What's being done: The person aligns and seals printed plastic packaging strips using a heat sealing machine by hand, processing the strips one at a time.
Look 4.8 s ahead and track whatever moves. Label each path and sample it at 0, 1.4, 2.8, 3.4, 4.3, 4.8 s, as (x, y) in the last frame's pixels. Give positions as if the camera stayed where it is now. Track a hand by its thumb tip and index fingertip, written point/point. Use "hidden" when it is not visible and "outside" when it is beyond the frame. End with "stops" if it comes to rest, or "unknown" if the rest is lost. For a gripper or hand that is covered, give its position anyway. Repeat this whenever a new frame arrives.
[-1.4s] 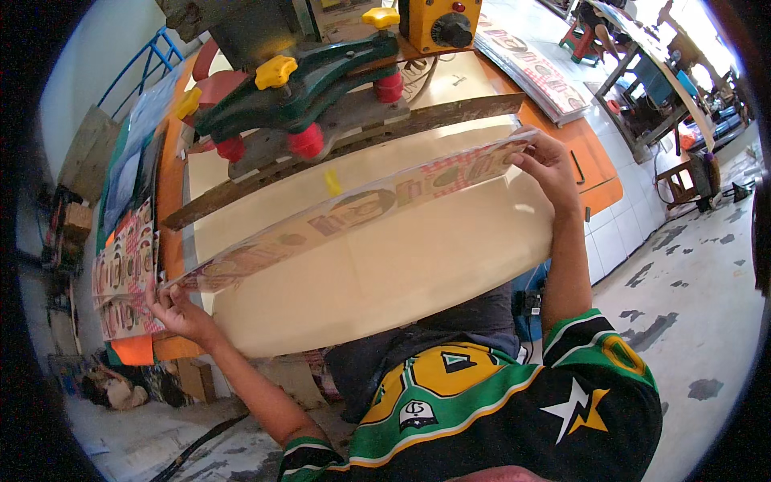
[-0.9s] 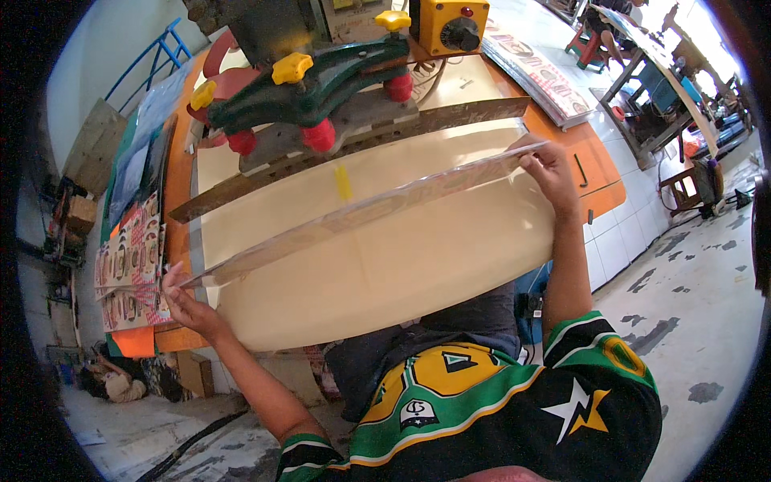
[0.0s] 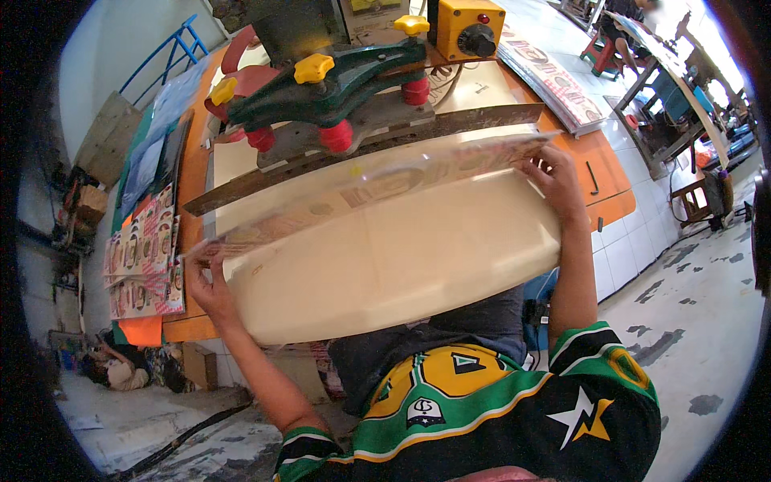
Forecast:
printed plastic packaging strip: (371, 188) (349, 210) (321, 251) (312, 269) (319, 278) (320, 273)
left hand: (215, 252)/(207, 244) (384, 231)/(368, 192) (490, 244)/(497, 235) (474, 274)/(483, 252) (481, 260)/(491, 252) (444, 280)/(451, 268)
right hand: (522, 165)/(524, 156) (488, 210)/(484, 201) (453, 263)/(448, 253) (450, 270)/(445, 258) (457, 269)/(447, 260) (447, 283)/(428, 263)

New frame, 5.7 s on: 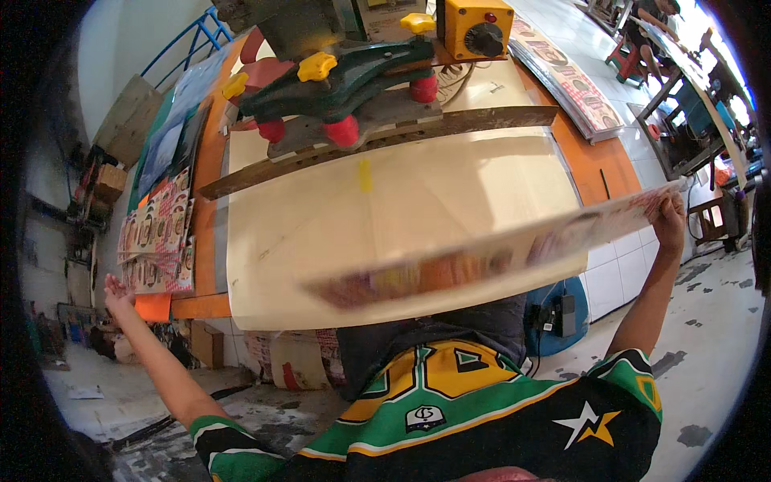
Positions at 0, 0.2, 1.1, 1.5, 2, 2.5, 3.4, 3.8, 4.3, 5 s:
printed plastic packaging strip: (512, 251) (518, 253) (455, 174) (422, 189) (430, 193) (427, 192) (421, 219) (405, 263) (479, 196) (469, 194)
left hand: (104, 285)/(107, 275) (126, 238)/(132, 228) (244, 227)/(230, 204) (272, 204)/(259, 196) (247, 215)/(252, 208) (242, 219)/(250, 219) (217, 228)/(216, 256) (160, 244)/(169, 258) (109, 365)/(128, 375) (264, 472)/(273, 446)
right hand: (671, 195)/(661, 190) (664, 185)/(655, 172) (617, 172)/(608, 159) (591, 184)/(582, 171) (585, 185)/(578, 175) (582, 185)/(577, 175) (606, 198)/(599, 191) (591, 253)/(585, 239) (641, 200)/(633, 182) (629, 195)/(622, 178)

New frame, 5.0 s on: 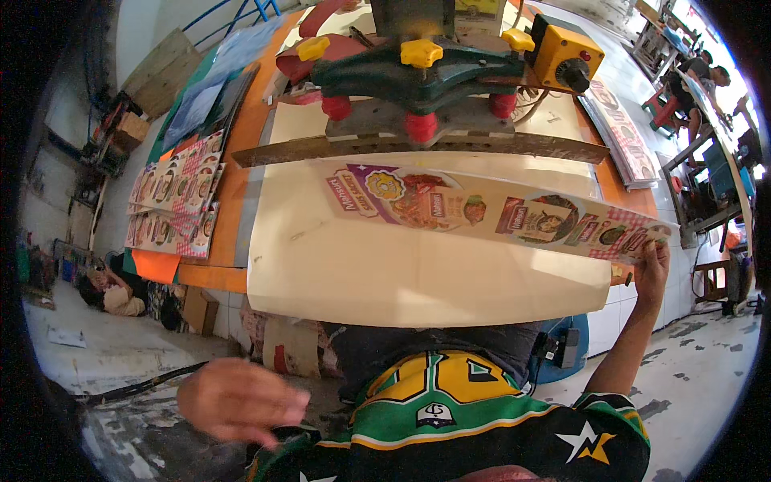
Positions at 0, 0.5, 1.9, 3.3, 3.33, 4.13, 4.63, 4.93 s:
printed plastic packaging strip: (506, 214) (402, 227) (177, 185) stops
left hand: (268, 464)/(288, 441) (389, 366)/(400, 333) (174, 205)/(181, 217) stops
right hand: (653, 246)/(650, 228) (607, 238)/(599, 217) (452, 280)/(450, 281) (666, 175)/(665, 176) (662, 173)/(662, 175) (653, 168)/(655, 176) stops

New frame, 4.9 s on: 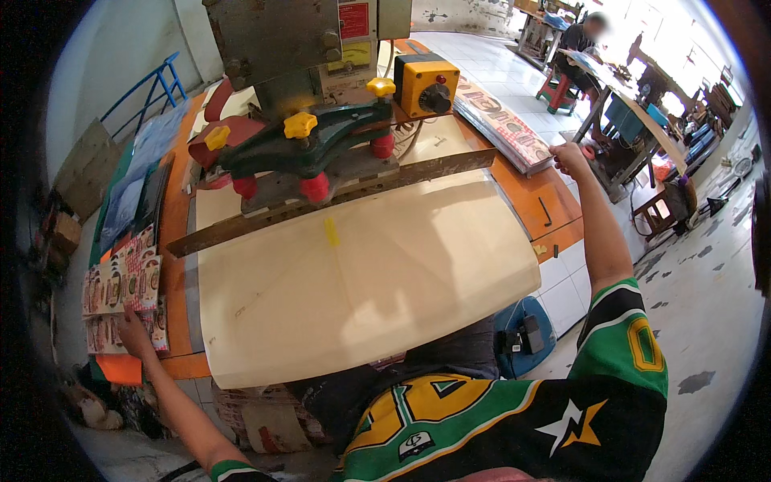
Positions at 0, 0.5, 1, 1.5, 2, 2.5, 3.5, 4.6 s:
printed plastic packaging strip: (496, 116) (507, 109) (549, 148) (582, 159) (589, 184) (444, 267) (362, 280) (357, 273)
left hand: (126, 303)/(130, 319) (126, 304)/(132, 322) (124, 305)/(128, 317) (126, 307)/(129, 316) (115, 327)/(123, 322) (240, 332)/(246, 297) (167, 303)/(183, 301) (173, 328)/(177, 320)
right hand: (550, 146)/(555, 154) (571, 132)/(573, 135) (626, 216)/(621, 213) (650, 227)/(647, 216) (669, 251)/(666, 240) (603, 197)/(592, 186) (492, 182)/(478, 184) (510, 201)/(494, 209)

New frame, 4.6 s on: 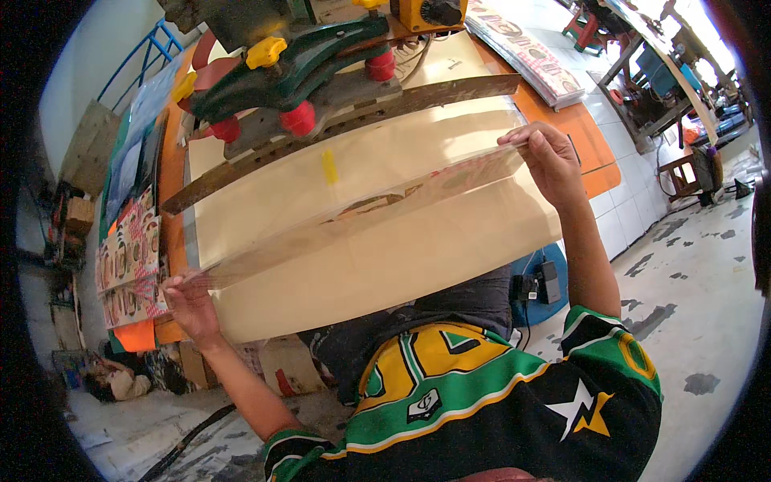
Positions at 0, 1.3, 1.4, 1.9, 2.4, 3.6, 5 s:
printed plastic packaging strip: (359, 212) (361, 172) (361, 171) (361, 172) (362, 171) (343, 176) (358, 173)
left hand: (172, 292)/(176, 282) (211, 227)/(211, 220) stops
right hand: (536, 136)/(516, 142) (486, 128)/(484, 122) stops

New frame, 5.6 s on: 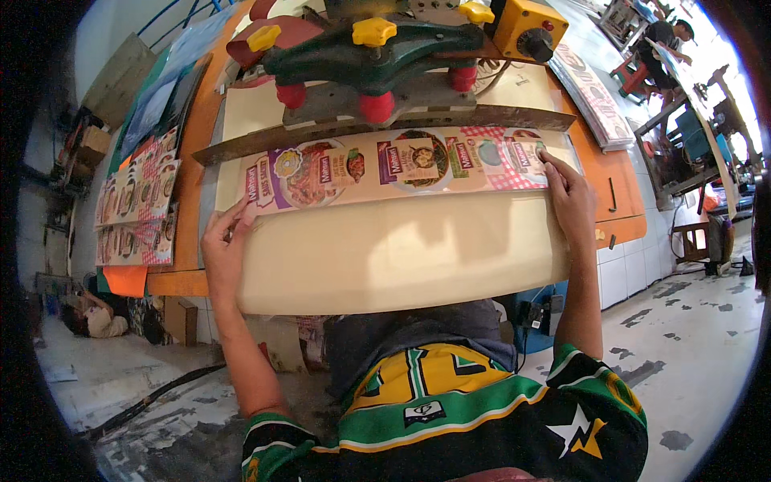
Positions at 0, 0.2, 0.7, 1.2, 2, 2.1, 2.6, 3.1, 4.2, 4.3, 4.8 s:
left hand: (248, 215)/(243, 197) (253, 219)/(245, 198) (254, 219)/(245, 198) (251, 219)/(245, 199) (249, 218)/(241, 200) (251, 217)/(242, 199) (249, 218)/(241, 198) (252, 217)/(243, 198) (254, 218)/(243, 198) (253, 218)/(242, 198) (244, 182)/(244, 166)
right hand: (551, 166)/(548, 155) (552, 168)/(548, 156) (552, 167)/(548, 156) (551, 166)/(546, 155) (550, 166)/(547, 156) (551, 167)/(548, 156) (552, 167)/(546, 157) (551, 167)/(547, 157) (550, 167)/(547, 156) (551, 167)/(550, 155) (542, 147)/(540, 140)

